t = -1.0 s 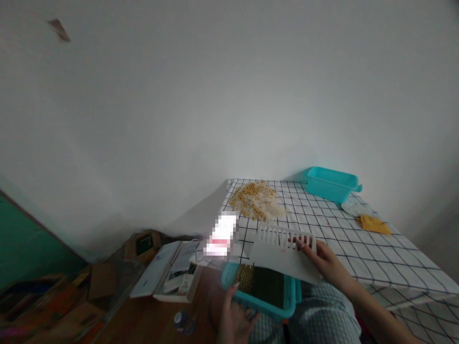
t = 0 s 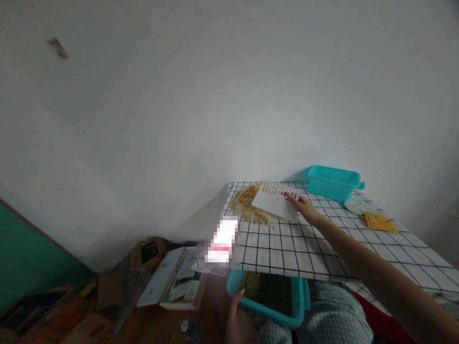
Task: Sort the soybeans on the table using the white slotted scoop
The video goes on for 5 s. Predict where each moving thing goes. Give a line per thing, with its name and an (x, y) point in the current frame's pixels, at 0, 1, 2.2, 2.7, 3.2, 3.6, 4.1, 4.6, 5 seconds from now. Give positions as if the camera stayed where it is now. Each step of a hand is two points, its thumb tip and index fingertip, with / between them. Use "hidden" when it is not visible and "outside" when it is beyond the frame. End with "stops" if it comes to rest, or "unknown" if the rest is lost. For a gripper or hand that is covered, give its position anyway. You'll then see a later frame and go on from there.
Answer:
white slotted scoop: (276, 201) (268, 205) (260, 214) (265, 218) (314, 248) (296, 271) (297, 241) (281, 254) (284, 243)
teal container holding beans: (267, 294) (268, 296) hidden (259, 296) (260, 295) (261, 294) (261, 294) (260, 296) (258, 297)
right hand: (287, 194)/(282, 197) (279, 201)/(275, 205) (271, 212)/(271, 219) (279, 217)/(274, 219) (325, 250)/(320, 241) (305, 283)/(303, 257) (310, 249)/(304, 243) (295, 261)/(285, 245) (301, 250)/(289, 237)

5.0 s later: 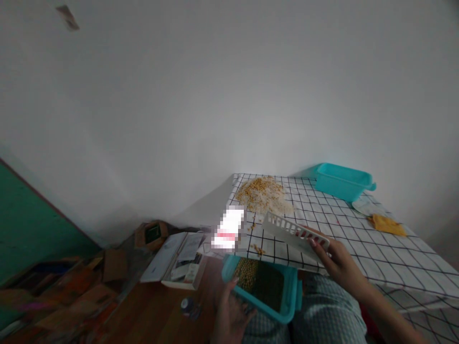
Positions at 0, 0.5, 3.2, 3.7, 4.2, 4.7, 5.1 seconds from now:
white slotted scoop: (293, 236) (272, 224) (268, 245) (270, 252) (292, 263) (299, 211) (295, 213)
right hand: (310, 244)/(298, 231) (288, 227)/(276, 218) (291, 239)/(279, 239) (294, 242)/(284, 243) (320, 260)/(307, 257) (312, 217)/(305, 210) (307, 216)/(301, 213)

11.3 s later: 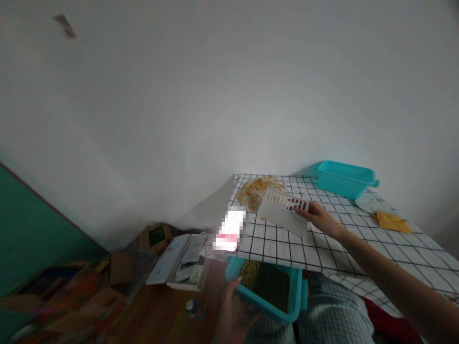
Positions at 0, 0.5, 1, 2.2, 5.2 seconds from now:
white slotted scoop: (283, 210) (281, 210) (278, 211) (275, 215) (274, 216)
right hand: (296, 209)/(290, 206) (294, 210)/(288, 207) (291, 208)/(285, 205) (290, 213)/(284, 209) (287, 215)/(280, 216)

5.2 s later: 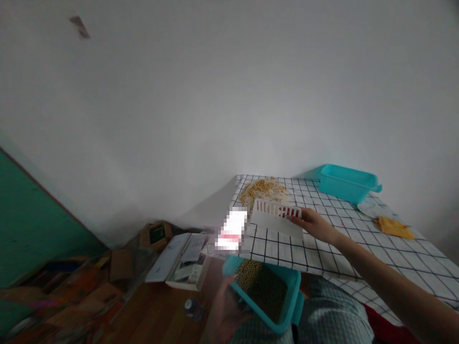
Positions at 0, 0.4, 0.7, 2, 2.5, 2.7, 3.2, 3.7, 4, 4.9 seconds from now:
white slotted scoop: (277, 217) (279, 240) (291, 227) (286, 185) (283, 182) (283, 182) (286, 186) (287, 190) (287, 195) (301, 207)
teal container holding beans: (263, 290) (262, 291) hidden hidden hidden (263, 289) (265, 288) (269, 283) stops
right hand: (290, 217)/(282, 217) (301, 243)/(287, 238) (313, 229)/(303, 228) (295, 182)/(293, 179) (291, 178)/(291, 177) (292, 178)/(291, 177) (295, 183)/(293, 181) (299, 188)/(295, 186) (300, 193)/(295, 191) (315, 207)/(312, 203)

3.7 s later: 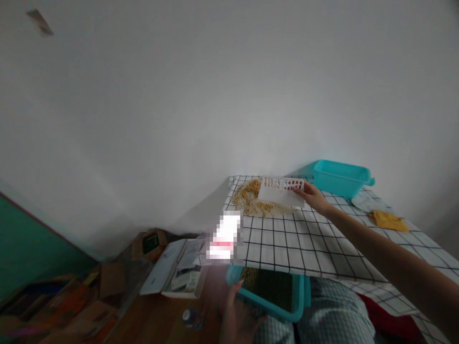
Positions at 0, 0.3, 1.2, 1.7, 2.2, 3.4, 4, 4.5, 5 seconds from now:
white slotted scoop: (281, 190) (281, 196) (296, 208) (314, 252) (278, 224) (288, 221) (308, 206) (305, 207) (299, 207)
left hand: (243, 281)/(253, 277) (244, 281)/(252, 278) (241, 284)/(246, 280) (244, 283)/(250, 280) (240, 288)/(247, 284) (235, 289)/(244, 285) (238, 287)/(246, 283) stops
right hand: (293, 188)/(289, 186) (295, 193)/(289, 191) (311, 207)/(307, 203) (332, 257)/(326, 248) (293, 222)/(288, 217) (309, 224)/(301, 220) (320, 207)/(316, 205) (315, 209)/(312, 208) (311, 212)/(308, 210)

